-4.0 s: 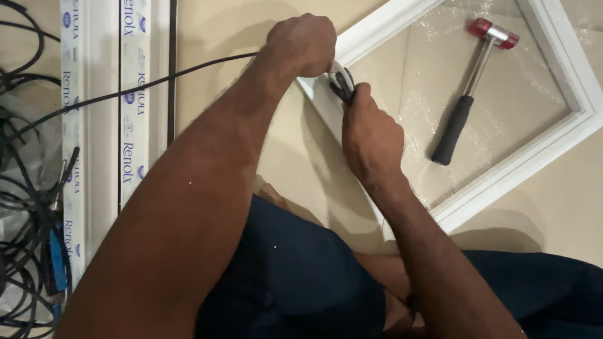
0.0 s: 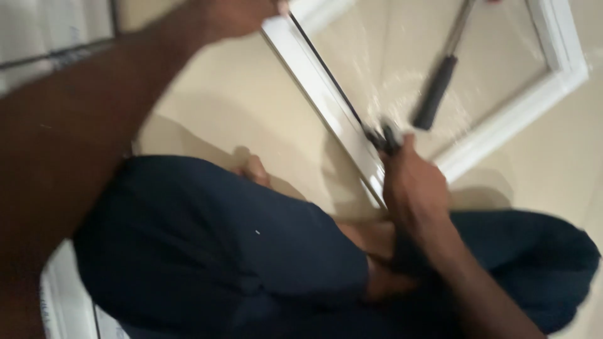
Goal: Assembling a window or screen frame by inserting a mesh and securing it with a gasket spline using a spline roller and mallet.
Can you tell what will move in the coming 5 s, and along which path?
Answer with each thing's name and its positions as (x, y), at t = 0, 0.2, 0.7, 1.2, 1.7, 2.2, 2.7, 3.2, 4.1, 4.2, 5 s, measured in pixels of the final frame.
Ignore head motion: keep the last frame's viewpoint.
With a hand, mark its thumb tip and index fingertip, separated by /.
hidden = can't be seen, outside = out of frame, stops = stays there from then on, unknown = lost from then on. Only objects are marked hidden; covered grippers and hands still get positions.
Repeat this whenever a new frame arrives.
white square frame with mesh: (429, 52) (428, 54) (436, 66) (438, 71) (439, 72) (443, 67) stops
black two-wheeled spline roller: (389, 146) (374, 115) (370, 122) (363, 108) (361, 105) (360, 103) (366, 103) (361, 85) (375, 107) (375, 105) (369, 102)
black rubber spline cord: (306, 38) (308, 33) (162, 36) (187, 29) (210, 8) outside outside outside (252, 6) (248, 12) (239, 29)
left hand: (290, 7)/(283, 2) (287, 9)/(278, 9) (298, 1)/(288, 3) (315, 33)/(302, 15) (322, 42)/(307, 29) (354, 40)/(346, 22) (315, 29)/(300, 16) (350, 30)/(341, 14) (334, 50)/(330, 50) (339, 53)/(331, 49) (352, 48)/(343, 38)
right hand: (383, 154)/(407, 141) (372, 133)/(398, 120) (360, 121)/(386, 105) (355, 118)/(381, 98) (351, 115)/(379, 95) (351, 113)/(373, 105) (355, 112)/(380, 97) (349, 95)/(374, 75) (368, 116)/(384, 114) (367, 115)/(385, 112) (365, 113)/(381, 108)

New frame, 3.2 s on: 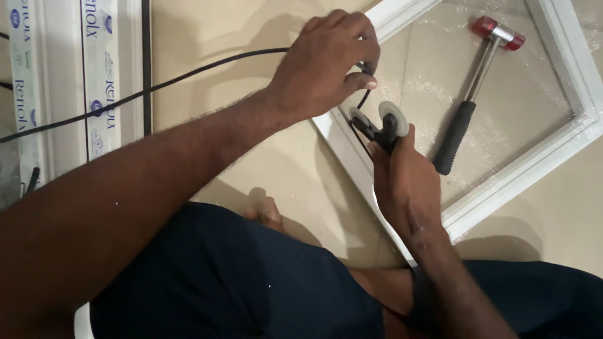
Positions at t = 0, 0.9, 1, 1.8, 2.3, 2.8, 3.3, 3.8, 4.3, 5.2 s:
black two-wheeled spline roller: (384, 138) (398, 157) (398, 155) (393, 154) (382, 120) (383, 124) (377, 136) (348, 157) (435, 164) (391, 142)
black rubber spline cord: (254, 53) (274, 64) (270, 70) (261, 88) (237, 87) (189, 104) (190, 104) (174, 107) (158, 114) (351, 101)
left hand: (373, 87)/(364, 72) (355, 101)/(351, 100) (361, 104)/(353, 100) (374, 99)/(365, 89) (370, 88)/(357, 74) (360, 86)/(343, 69) (361, 82)/(344, 69) (357, 85)/(342, 71) (350, 88)/(335, 75) (344, 89)/(330, 66)
right hand: (372, 149)/(398, 127) (391, 167)/(409, 164) (391, 166)/(409, 162) (388, 165)/(405, 158) (375, 132)/(394, 125) (376, 138)/(398, 127) (368, 150)/(388, 144) (359, 170)/(361, 154) (421, 167)/(434, 156) (387, 158)/(408, 149)

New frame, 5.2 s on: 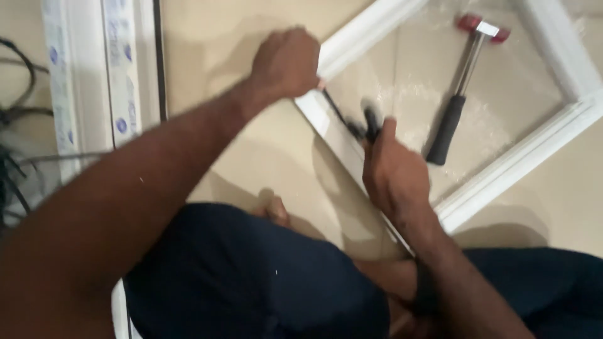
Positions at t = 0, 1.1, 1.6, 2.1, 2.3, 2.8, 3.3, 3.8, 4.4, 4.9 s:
black two-wheeled spline roller: (369, 134) (346, 116) (345, 105) (344, 109) (335, 99) (354, 106) (446, 226) (443, 222) (562, 194) (564, 190)
black rubber spline cord: (332, 102) (126, 145) (103, 151) (117, 150) (105, 150) (316, 84) (320, 74) (314, 66) (201, 133) (201, 133)
left hand: (324, 91)/(308, 72) (319, 83)/(306, 73) (315, 75)/(312, 66) (310, 73)/(312, 64) (311, 74)/(313, 66) (303, 73)/(311, 49) (311, 65)/(309, 50) (308, 63)/(309, 44) (351, 28)/outside (336, 69)/(323, 42)
right hand: (366, 149)/(386, 139) (343, 128)/(362, 116) (342, 115)/(366, 96) (340, 122)/(359, 110) (335, 111)/(351, 101) (350, 115)/(368, 101) (442, 237)/(462, 223) (446, 242)/(462, 235) (540, 174)/(552, 168) (441, 114)/(478, 88)

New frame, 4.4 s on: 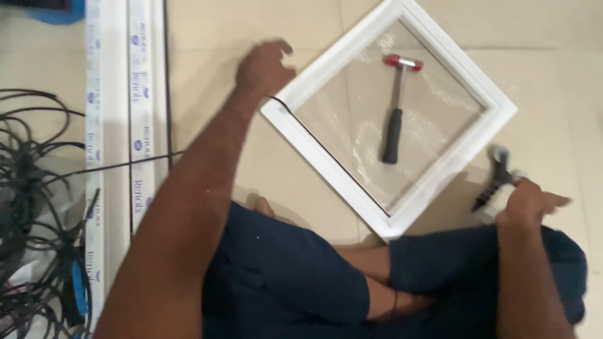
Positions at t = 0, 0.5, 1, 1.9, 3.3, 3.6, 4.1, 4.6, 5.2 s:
white square frame with mesh: (390, 113) (388, 111) (387, 113) (381, 95) (384, 81) stops
red-headed mallet: (398, 107) (393, 105) (540, 120) (558, 158) stops
left hand: (294, 72)/(289, 51) (291, 103)/(279, 86) (291, 100)/(279, 83) (275, 121)/(258, 106) (324, 183)/(340, 145) (325, 181)/(339, 143) (325, 180)/(339, 143) (327, 180)/(340, 141) (322, 162)/(338, 110)
right hand: (474, 165)/(484, 159) (379, 126)/(403, 104) (520, 139)/(538, 132) (447, 151)/(471, 132) (400, 155)/(391, 136) (424, 148)/(411, 133) (448, 140)/(437, 130) (373, 161)/(368, 149) (334, 185)/(330, 162)

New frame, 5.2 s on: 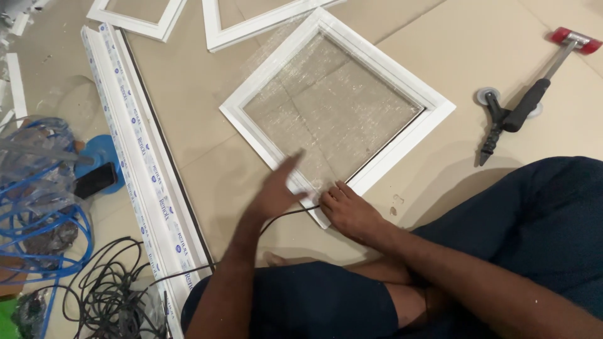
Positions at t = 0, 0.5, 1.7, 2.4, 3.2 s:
white square frame with mesh: (332, 113) (335, 109) (310, 129) (328, 131) (330, 135)
black two-wheeled spline roller: (497, 124) (497, 124) (497, 124) (497, 124) (522, 108)
left hand: (311, 205)/(303, 155) (271, 157)/(267, 159) (242, 149)/(232, 153) (246, 152)/(238, 158) (243, 151)/(234, 157)
right hand: (336, 216)/(322, 199) (421, 153)/(447, 130) (362, 238)/(350, 213) (437, 139)/(442, 107) (511, 109)/(541, 92)

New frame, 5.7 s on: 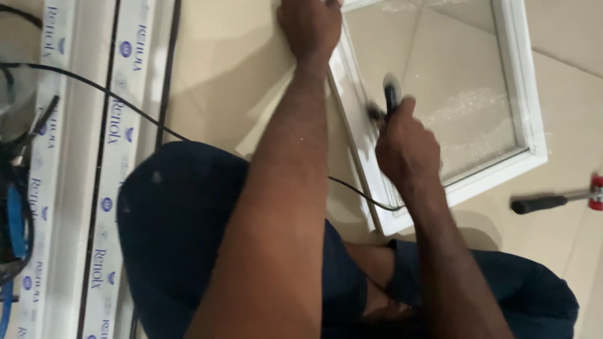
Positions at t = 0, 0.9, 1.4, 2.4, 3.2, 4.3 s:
white square frame with mesh: (433, 94) (438, 85) (437, 97) (440, 108) stops
black two-wheeled spline roller: (388, 113) (425, 198) (395, 99) (444, 214) (456, 208) (452, 208)
left hand: outside outside outside (536, 22)/outside outside (376, 253)/(370, 252)
right hand: (380, 122)/(402, 115) (425, 206)/(441, 194) (393, 113)/(407, 94) (440, 226)/(442, 216) (446, 223)/(447, 209) (438, 215)/(442, 207)

